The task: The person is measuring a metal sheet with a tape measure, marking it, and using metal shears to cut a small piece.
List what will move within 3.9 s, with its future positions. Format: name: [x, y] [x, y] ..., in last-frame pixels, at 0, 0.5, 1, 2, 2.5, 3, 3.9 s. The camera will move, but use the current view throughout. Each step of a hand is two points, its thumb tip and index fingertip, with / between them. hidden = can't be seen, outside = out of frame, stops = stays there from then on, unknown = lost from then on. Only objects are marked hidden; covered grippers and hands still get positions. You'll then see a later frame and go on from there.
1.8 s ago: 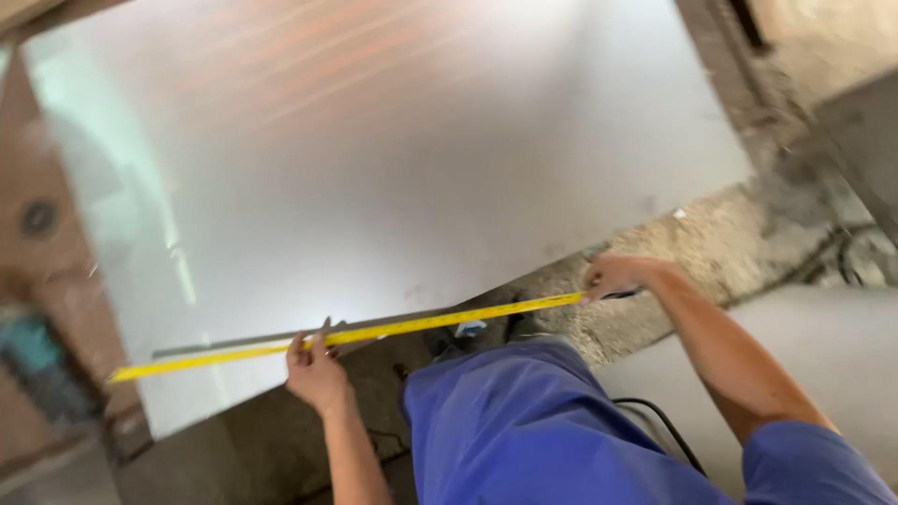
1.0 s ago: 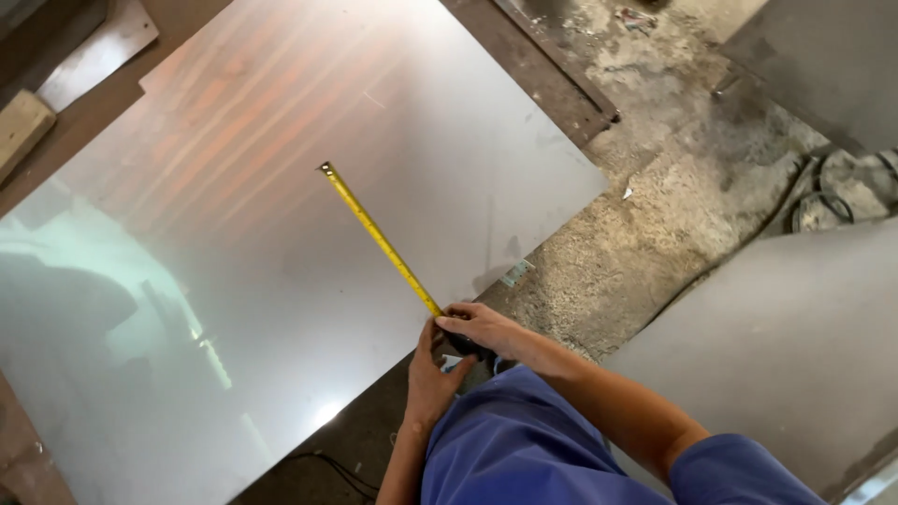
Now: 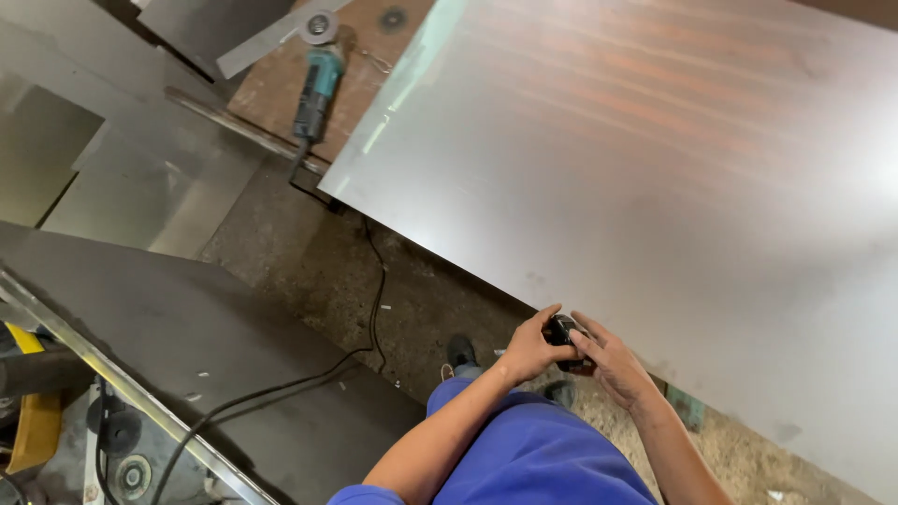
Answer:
black tape measure with yellow blade: [564, 337] [407, 281] [391, 273] [381, 279] [404, 277] [468, 316] [655, 375]
thin metal scriber: [376, 62] [376, 62] [376, 62] [437, 109] [542, 234] [585, 274] [742, 381]
left hand: [578, 353]/[555, 302] [405, 256]/[415, 244] [393, 264]/[395, 264] [388, 266]/[382, 268] [415, 271]/[409, 265] [483, 319]/[478, 307] [682, 372]/[665, 334]
right hand: [578, 331]/[573, 316] [472, 241]/[474, 246] [416, 118]/[422, 117] [461, 131]/[457, 127] [553, 236]/[554, 237] [575, 280]/[588, 291] [698, 379]/[689, 400]

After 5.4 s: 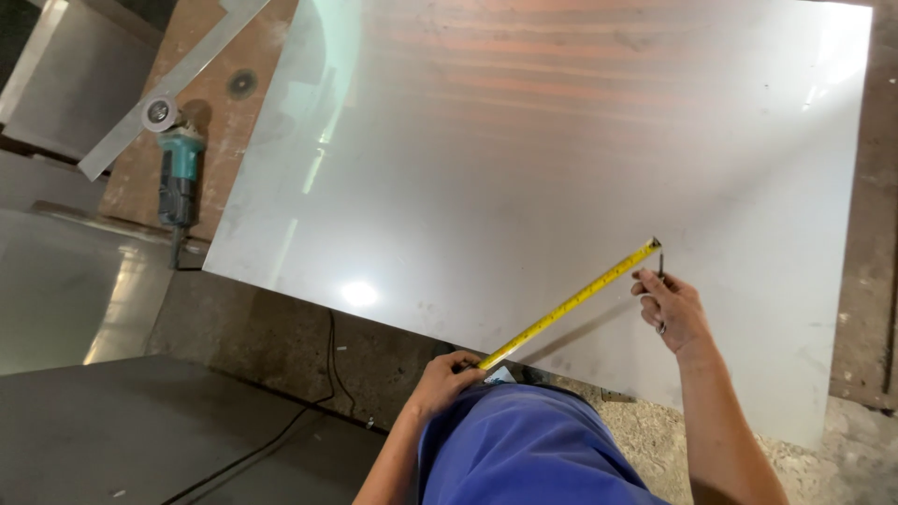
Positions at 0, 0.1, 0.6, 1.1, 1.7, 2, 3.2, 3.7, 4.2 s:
black tape measure with yellow blade: [464, 368] [463, 362] [456, 361] [469, 338] [569, 343] [577, 337] [445, 339] [364, 270] [335, 260]
thin metal scriber: [661, 281] [640, 292] [615, 308] [618, 336] [644, 406] [654, 417] [558, 307] [490, 310] [475, 284]
left hand: [481, 375]/[478, 365] [482, 368]/[479, 359] [475, 364]/[470, 358] [486, 344]/[480, 333] [578, 356]/[575, 345] [587, 349]/[581, 338] [464, 339]/[450, 322] [385, 271]/[370, 251] [312, 265]/[299, 256]
right hand: [644, 274]/[634, 280] [627, 286]/[620, 292] [598, 301]/[598, 312] [603, 326]/[602, 339] [627, 401]/[630, 408] [639, 412]/[640, 421] [542, 315]/[555, 325] [475, 315]/[494, 323] [463, 288]/[479, 297]

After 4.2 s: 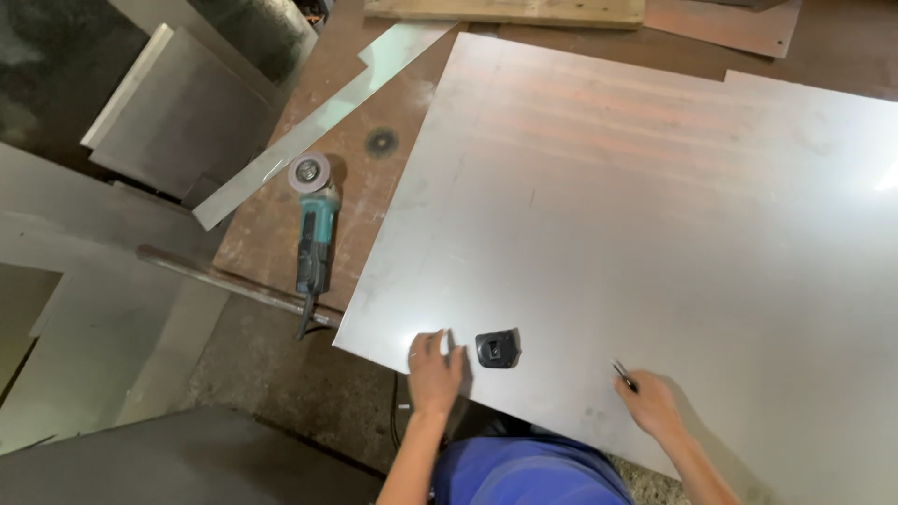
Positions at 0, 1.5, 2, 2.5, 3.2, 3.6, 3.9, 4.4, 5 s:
thin metal scriber: [627, 377] hidden hidden hidden hidden [692, 353] [720, 409] [771, 475] outside
small notched metal gauge: hidden hidden hidden outside [558, 212] [647, 327] [689, 383] [745, 466] [889, 484]
left hand: [462, 349]/[442, 335] outside outside outside [554, 199]/[555, 192] [629, 321]/[630, 316] [668, 384]/[675, 369] [732, 466]/[732, 456] outside

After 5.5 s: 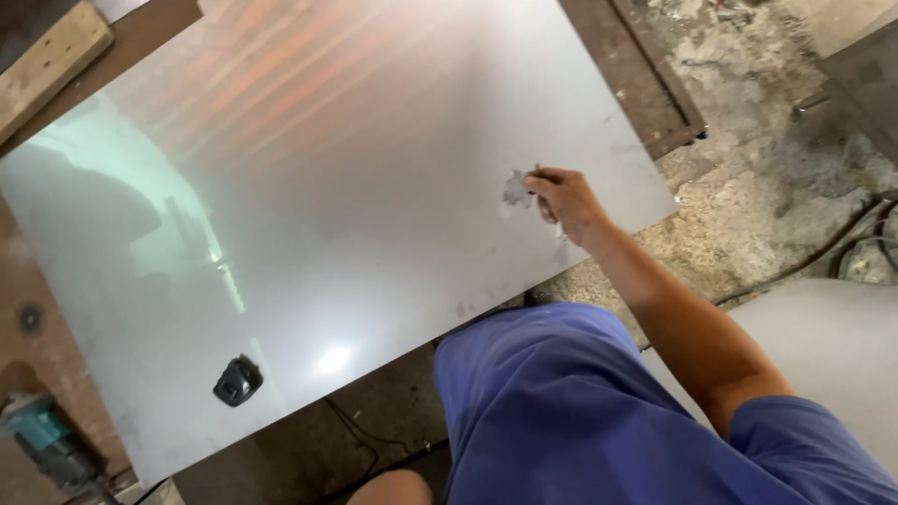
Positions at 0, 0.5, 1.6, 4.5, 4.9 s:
thin metal scriber: [544, 196] [567, 226] [606, 258] hidden [624, 274]
small notched metal gauge: [519, 188] [538, 212] [569, 210] outside [589, 60]
right hand: [528, 184]/[524, 187] [548, 210]/[547, 209] [572, 204]/[574, 208] outside [596, 50]/[589, 49]

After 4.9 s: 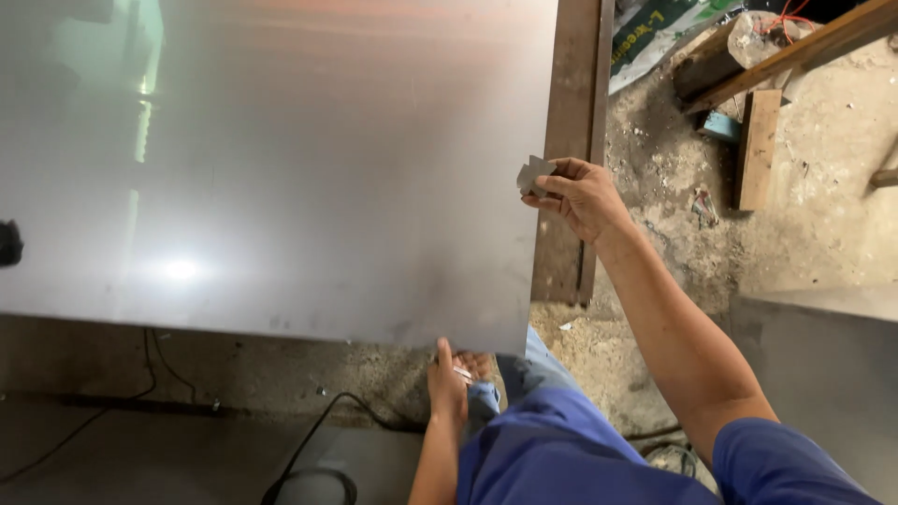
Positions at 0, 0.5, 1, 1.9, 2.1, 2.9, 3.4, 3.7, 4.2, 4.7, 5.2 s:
thin metal scriber: [457, 372] [420, 378] [431, 380] [387, 402] [360, 395] hidden hidden hidden hidden hidden outside
small notched metal gauge: [535, 177] [532, 259] [521, 263] [486, 287] [491, 281] [215, 261] outside outside outside outside outside
left hand: [439, 342]/[466, 342] [434, 369]/[457, 376] [442, 363]/[459, 371] [388, 401]/[392, 398] [361, 394]/[376, 397] [142, 380]/[183, 389] outside outside outside outside outside
right hand: [544, 174]/[542, 167] [538, 259]/[541, 252] [526, 261]/[523, 248] [476, 276]/[483, 268] [481, 267]/[490, 261] [199, 246]/[206, 244] outside outside outside outside outside

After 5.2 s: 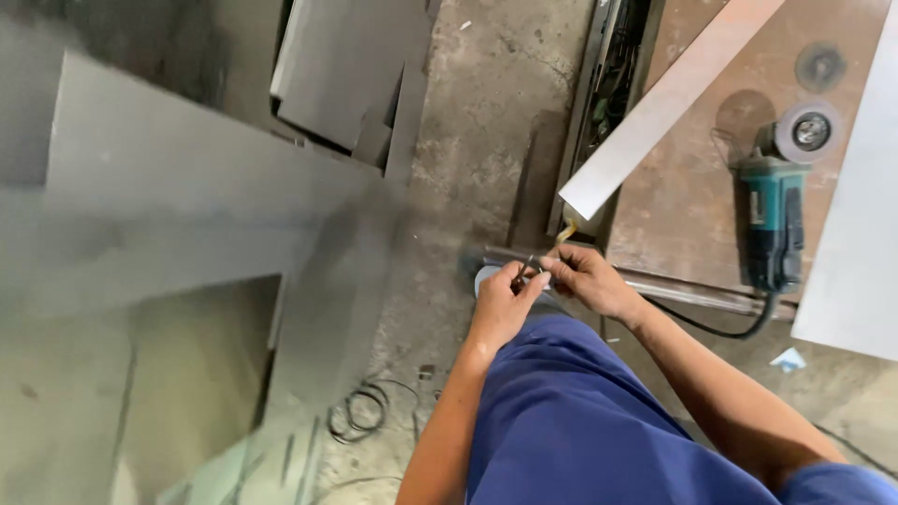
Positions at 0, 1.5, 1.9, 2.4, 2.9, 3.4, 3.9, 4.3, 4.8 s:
thin metal scriber: [523, 271] [472, 156] [463, 180] [502, 149] [566, 136] [542, 12] outside outside outside
small notched metal gauge: [543, 276] [489, 157] [479, 185] [511, 155] hidden hidden hidden hidden hidden
small oblong sheet-metal piece: hidden hidden hidden hidden [576, 176] [553, 35] outside outside outside
left hand: [546, 275]/[536, 279] [484, 161]/[475, 166] [474, 186]/[464, 189] [510, 152]/[502, 159] [573, 139]/[561, 150] [550, 28]/[542, 33] outside outside outside
right hand: [547, 262]/[550, 276] [564, 181]/[574, 182] [602, 159]/[610, 161] [593, 176]/[610, 175] [586, 181]/[585, 187] [551, 53]/[545, 62] outside outside outside

